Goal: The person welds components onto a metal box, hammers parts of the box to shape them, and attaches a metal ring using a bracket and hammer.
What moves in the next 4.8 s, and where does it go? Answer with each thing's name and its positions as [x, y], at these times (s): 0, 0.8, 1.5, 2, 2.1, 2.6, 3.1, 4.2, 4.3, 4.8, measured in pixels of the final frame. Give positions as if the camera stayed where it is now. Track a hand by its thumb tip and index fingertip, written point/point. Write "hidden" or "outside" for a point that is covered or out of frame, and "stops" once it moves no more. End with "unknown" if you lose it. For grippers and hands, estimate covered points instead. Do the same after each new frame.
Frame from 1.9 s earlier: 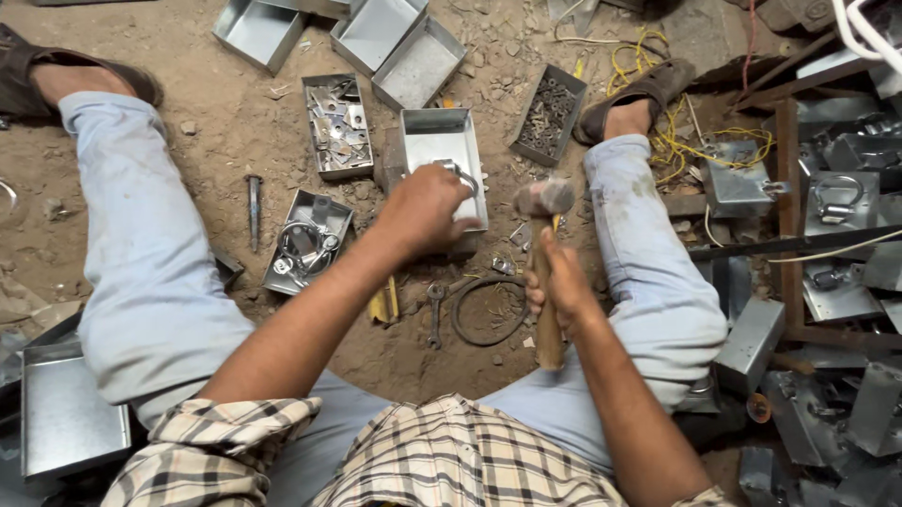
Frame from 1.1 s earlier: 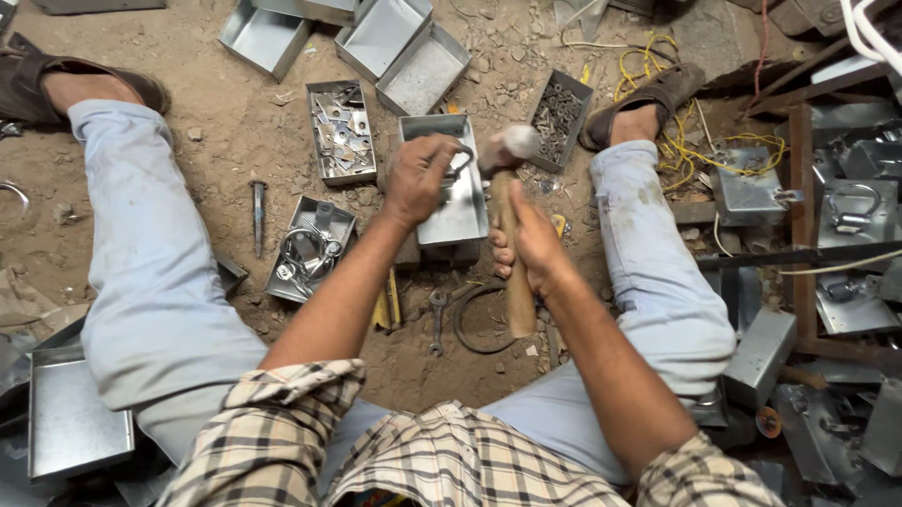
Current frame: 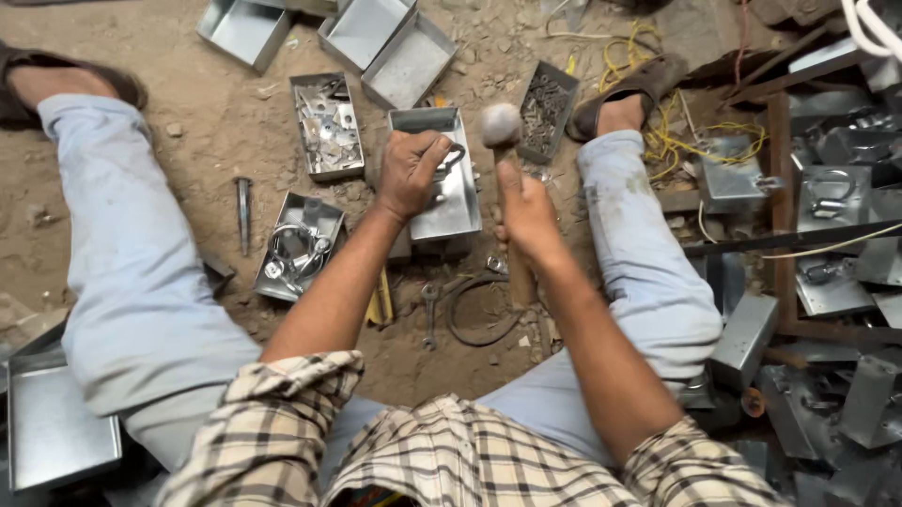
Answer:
wooden-handled hammer: [510, 190] [518, 201] [540, 260] [539, 254] [529, 230] [483, 228] [487, 211] [485, 299] [485, 300] [485, 292]
metal ring with bracket: [447, 158] [449, 158] [451, 172] [438, 182] [441, 184] [445, 189] [443, 184] [442, 164] [438, 157] [433, 145]
left hand: [451, 140]/[452, 154] [449, 144]/[447, 164] [462, 187]/[449, 197] [470, 233]/[445, 227] [468, 236]/[446, 230] [463, 245]/[449, 236] [461, 245]/[452, 234] [444, 172]/[447, 166] [436, 139]/[443, 137] [419, 113]/[432, 95]
right hand: [509, 161]/[503, 194] [528, 157]/[501, 200] [542, 229]/[520, 262] [544, 215]/[515, 253] [531, 189]/[503, 233] [483, 176]/[477, 214] [486, 171]/[478, 211] [465, 281]/[472, 295] stops

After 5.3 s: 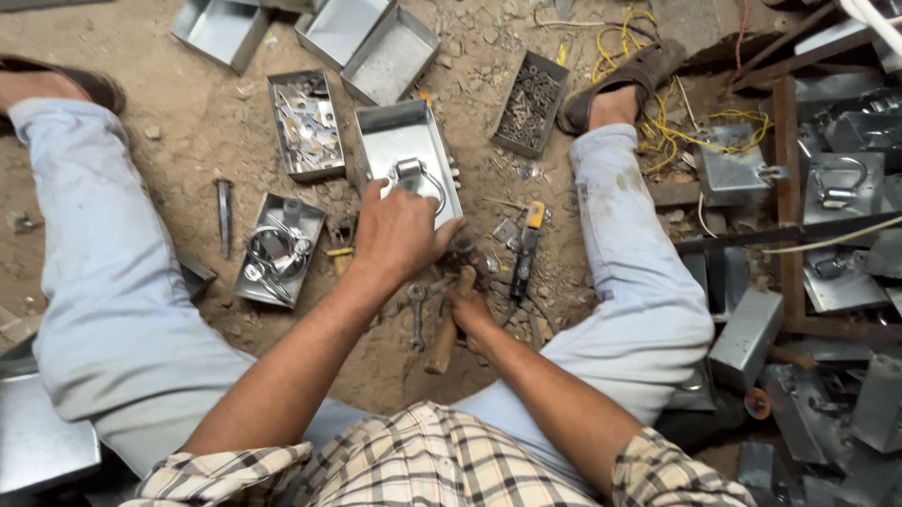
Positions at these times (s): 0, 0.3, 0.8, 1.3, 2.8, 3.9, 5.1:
wooden-handled hammer: [454, 299] [451, 334] [404, 365] [399, 375] [415, 371] stops
open sheet-metal box: [407, 165] [407, 174] [402, 172] [404, 173] [354, 175] [370, 164] [372, 168]
yellow and black welding electrode holder: [527, 248] [527, 248] [527, 248] [527, 248] [542, 256] [521, 262] [439, 263]
left hand: [456, 216]/[428, 211] [458, 245]/[416, 244] [462, 241]/[421, 220] [463, 244]/[412, 235] [249, 144]/[328, 135] [305, 128]/[336, 135] [311, 136]/[346, 181]
right hand: [446, 287]/[445, 296] [441, 323]/[437, 329] [432, 388]/[408, 359] [434, 369]/[425, 357] [544, 234]/[537, 244] [494, 288]/[528, 234] [428, 284]/[464, 247]

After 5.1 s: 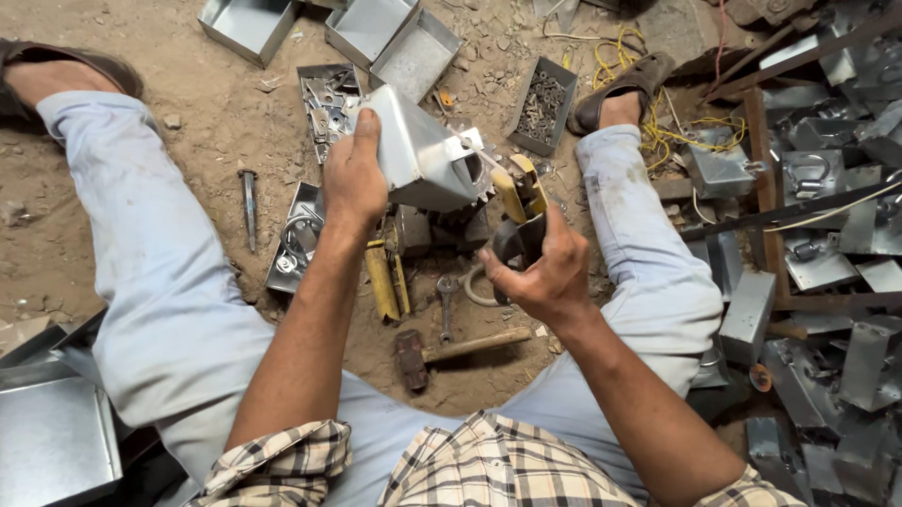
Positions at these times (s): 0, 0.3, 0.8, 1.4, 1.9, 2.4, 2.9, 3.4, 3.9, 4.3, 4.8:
left hand: [360, 119]/[389, 164] [359, 118]/[392, 161] [355, 119]/[390, 156] [345, 118]/[376, 143] [348, 119]/[377, 153] [354, 117]/[390, 158] [356, 120]/[388, 161] [358, 116]/[378, 151] stops

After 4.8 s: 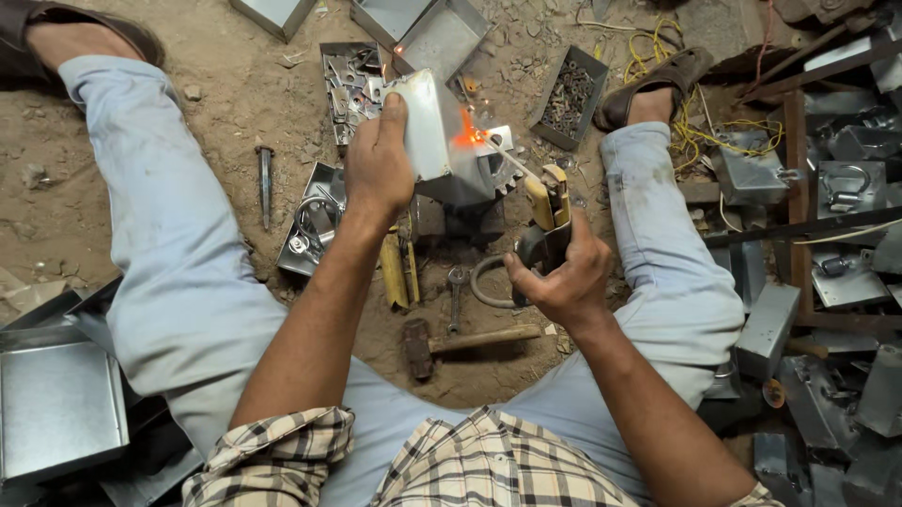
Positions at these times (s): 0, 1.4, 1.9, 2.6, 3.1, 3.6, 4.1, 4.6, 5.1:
open sheet-metal box: [441, 138] [435, 135] [435, 135] [436, 134] [426, 160] [431, 171] [425, 165] stops
yellow and black welding electrode holder: [547, 225] [547, 235] [548, 235] [588, 241] [602, 218] [543, 224] [521, 221] [525, 218] [512, 217]
left hand: [390, 95]/[407, 137] [383, 94]/[409, 145] [418, 130]/[390, 89] [380, 93]/[412, 138] [346, 149]/[378, 145] [359, 166]/[388, 169] [374, 189]/[397, 186] stops
right hand: [509, 255]/[544, 221] [510, 265]/[547, 227] [514, 266]/[547, 237] [541, 262]/[580, 231] [559, 237]/[586, 213] [508, 245]/[534, 217] [489, 246]/[512, 223] [484, 246]/[510, 218] [478, 246]/[504, 222]

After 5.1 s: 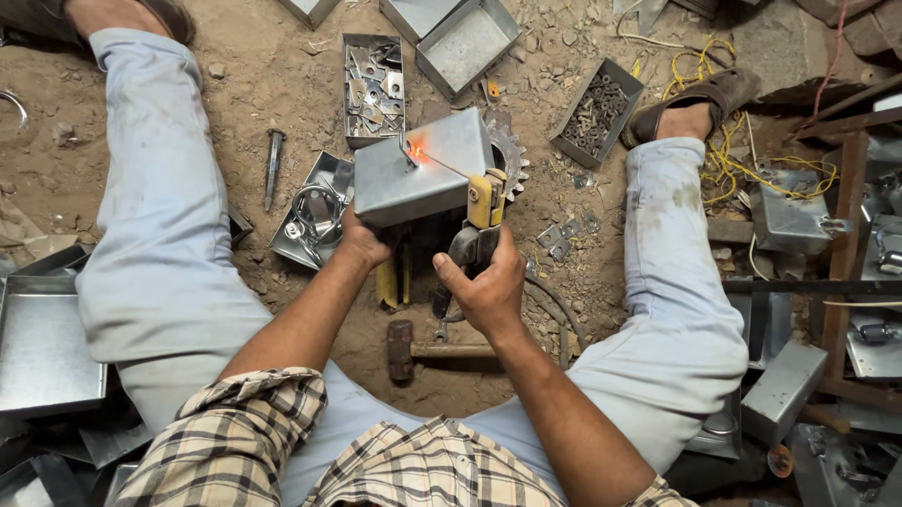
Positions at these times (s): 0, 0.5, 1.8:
yellow and black welding electrode holder: [478, 232] [477, 234] [522, 241]
left hand: [369, 183]/[397, 181] [365, 181]/[396, 175] [356, 168]/[387, 166]
right hand: [438, 255]/[471, 236] [439, 259]/[468, 236] [483, 257]/[520, 232]

